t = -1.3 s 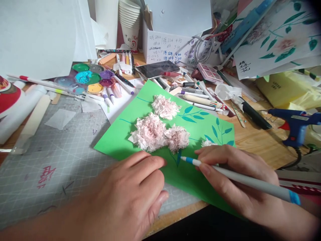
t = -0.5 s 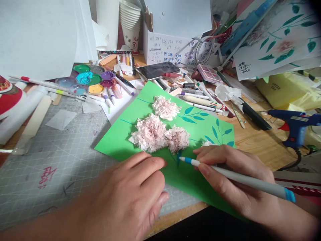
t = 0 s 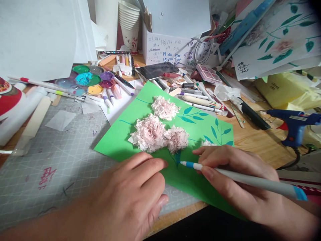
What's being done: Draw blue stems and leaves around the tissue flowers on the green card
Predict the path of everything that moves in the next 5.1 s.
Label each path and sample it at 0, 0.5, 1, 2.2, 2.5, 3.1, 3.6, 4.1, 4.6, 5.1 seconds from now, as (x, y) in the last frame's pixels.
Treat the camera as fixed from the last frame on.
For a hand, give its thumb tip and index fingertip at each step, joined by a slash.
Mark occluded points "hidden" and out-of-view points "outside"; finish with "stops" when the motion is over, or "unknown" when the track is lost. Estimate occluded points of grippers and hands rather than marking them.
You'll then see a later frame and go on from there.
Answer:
white marker with blue ends: (242, 178) (248, 154) (228, 167) (221, 163) (219, 161) (218, 159) stops
left hand: (166, 188)/(164, 190) (173, 181)/(165, 183) (171, 175)/(165, 178) (170, 176)/(159, 183) (171, 174)/(158, 184) (170, 176)/(159, 184) (172, 175)/(161, 183) (170, 175)/(159, 185) (171, 175)/(159, 185) (170, 176)/(155, 186)
right hand: (206, 165)/(206, 173) (215, 147)/(217, 153) (201, 157)/(202, 164) (195, 157)/(197, 163) (193, 158)/(195, 162) (193, 157)/(196, 163) (195, 157)/(199, 164) (195, 157)/(199, 164) (195, 156)/(198, 162) (195, 159)/(199, 165)

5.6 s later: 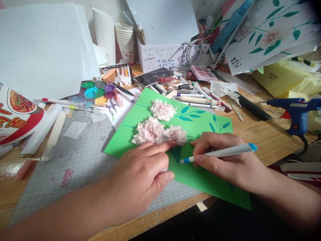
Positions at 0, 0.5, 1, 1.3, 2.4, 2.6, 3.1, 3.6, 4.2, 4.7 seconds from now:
white marker with blue ends: (219, 154) (219, 152) (219, 155) (218, 154) (217, 149) (218, 150) (218, 148) outside (255, 189) hidden
green card with tissue flowers: (177, 139) (177, 139) (177, 139) (177, 139) (177, 139) (177, 139) (177, 139) (177, 139) (177, 139) (171, 151)
left hand: (172, 170)/(159, 180) (170, 170)/(159, 180) (172, 170)/(160, 180) (171, 170)/(161, 177) (171, 170)/(161, 177) (170, 171)/(162, 178) (171, 170)/(161, 179) (170, 201)/(162, 204) outside/(174, 225) (143, 217)/(153, 217)
right hand: (195, 156)/(200, 163) (195, 154)/(200, 163) (195, 157)/(202, 166) (194, 155)/(198, 163) (193, 149)/(196, 156) (193, 150)/(197, 157) (194, 147)/(197, 154) (297, 113)/(290, 98) (251, 197)/(238, 195) unknown

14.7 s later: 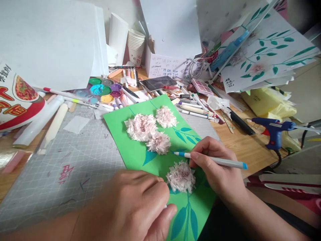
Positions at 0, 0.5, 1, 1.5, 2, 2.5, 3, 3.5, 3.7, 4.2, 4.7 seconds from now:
right hand: (190, 152)/(195, 159) (191, 156)/(197, 165) (189, 157)/(191, 166) (191, 153)/(193, 162) (190, 154)/(193, 163) (189, 150)/(192, 159) (186, 149)/(190, 157) (190, 150)/(194, 160) (188, 152)/(192, 161) (190, 151)/(195, 162) (188, 159)/(193, 170)

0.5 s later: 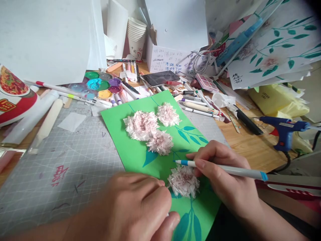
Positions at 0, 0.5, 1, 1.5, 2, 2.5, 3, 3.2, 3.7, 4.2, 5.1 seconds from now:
white marker with blue ends: (221, 169) (218, 170) (219, 166) (218, 166) (216, 162) (212, 158) (218, 161) (215, 162) (218, 163) (217, 170) (216, 160)
right hand: (196, 158)/(201, 168) (193, 159)/(196, 169) (195, 155)/(197, 164) (194, 156)/(197, 166) (193, 152)/(197, 162) (189, 151)/(194, 159) (194, 151)/(198, 162) (192, 153)/(196, 163) (194, 153)/(199, 164) (193, 162)/(197, 174) (193, 152)/(197, 162)

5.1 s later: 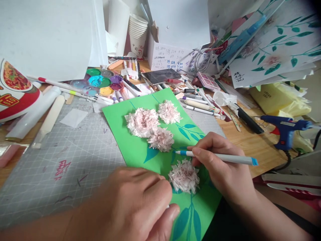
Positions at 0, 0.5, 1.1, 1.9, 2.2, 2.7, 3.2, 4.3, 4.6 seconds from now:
white marker with blue ends: (217, 157) (217, 163) (215, 158) (219, 158) (215, 155) (217, 156) (217, 157) (217, 164) (215, 165)
left hand: (168, 201)/(162, 210) (168, 200)/(164, 209) (164, 199)/(162, 210) (172, 201)/(164, 205) (173, 200)/(162, 202) (165, 199)/(164, 208) stops
right hand: (193, 149)/(197, 159) (195, 154)/(198, 165) (194, 150)/(198, 161) (195, 149)/(200, 160) (194, 146)/(198, 158) (194, 148)/(199, 159) (195, 149)/(199, 161) (193, 156)/(197, 169) (192, 157)/(195, 169)

